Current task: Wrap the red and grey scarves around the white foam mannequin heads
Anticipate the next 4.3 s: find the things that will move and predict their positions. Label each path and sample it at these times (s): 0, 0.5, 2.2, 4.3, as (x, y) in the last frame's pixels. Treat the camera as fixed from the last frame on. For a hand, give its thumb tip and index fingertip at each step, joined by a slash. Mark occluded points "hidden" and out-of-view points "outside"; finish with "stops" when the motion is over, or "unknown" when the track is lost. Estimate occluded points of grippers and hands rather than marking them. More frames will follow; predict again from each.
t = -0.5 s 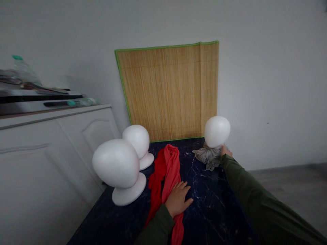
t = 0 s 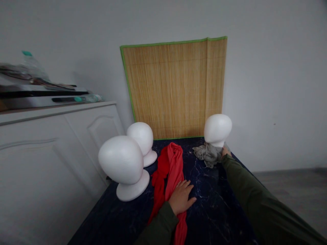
white foam mannequin head: (220, 131) (215, 129) (195, 172) (87, 219)
grey scarf: (207, 157) (198, 157) hidden (181, 173)
left hand: (196, 200)/(194, 186) (196, 194)/(187, 172) (185, 192)/(181, 172) (203, 207)/(201, 207)

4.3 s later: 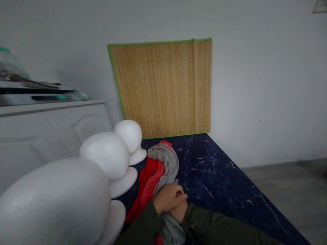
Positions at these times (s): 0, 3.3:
grey scarf: (168, 169) (183, 187)
right hand: (163, 201)/(157, 194) (198, 142)/(195, 150)

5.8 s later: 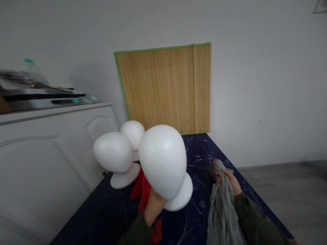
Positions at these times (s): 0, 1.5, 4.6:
white foam mannequin head: (165, 166) (180, 165) (180, 165)
grey scarf: (223, 208) (186, 233) (186, 209)
left hand: (173, 190)/(164, 175) (162, 200)/(172, 198) (178, 212)/(179, 196)
right hand: (220, 170)/(218, 174) (224, 242)/(200, 221) unknown

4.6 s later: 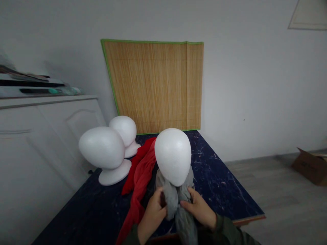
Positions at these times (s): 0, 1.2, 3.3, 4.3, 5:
white foam mannequin head: (173, 158) (173, 158) (194, 125) (193, 121) (193, 121)
grey scarf: (177, 199) (172, 199) (192, 148) stops
coral red scarf: (143, 180) (143, 180) (143, 180) (172, 177) (171, 179)
left hand: (170, 203)/(172, 188) (162, 194)/(162, 191) (184, 182)/(180, 173) (170, 164)/(171, 175) (168, 162)/(170, 160)

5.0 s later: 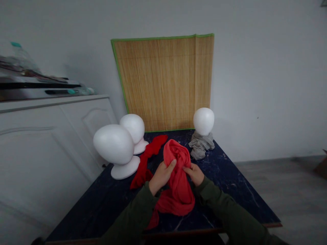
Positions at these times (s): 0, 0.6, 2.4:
white foam mannequin head: (116, 148) (116, 148) (103, 150)
coral red scarf: (178, 177) (197, 192) hidden
left hand: (175, 160)/(177, 159) (148, 146)/(148, 139) (127, 166)/(116, 162)
right hand: (183, 167)/(180, 165) (209, 128)/(209, 137) unknown

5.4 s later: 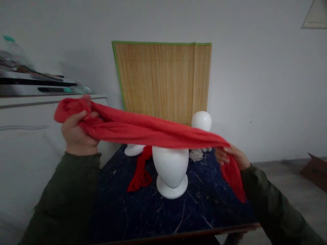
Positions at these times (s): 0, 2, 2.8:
coral red scarf: (151, 131) (168, 199) (168, 196)
left hand: (90, 112)/(98, 106) (176, 189)/(178, 182) (161, 195)/(161, 194)
right hand: (222, 150)/(217, 150) (172, 210)/(171, 196) (182, 188)/(181, 184)

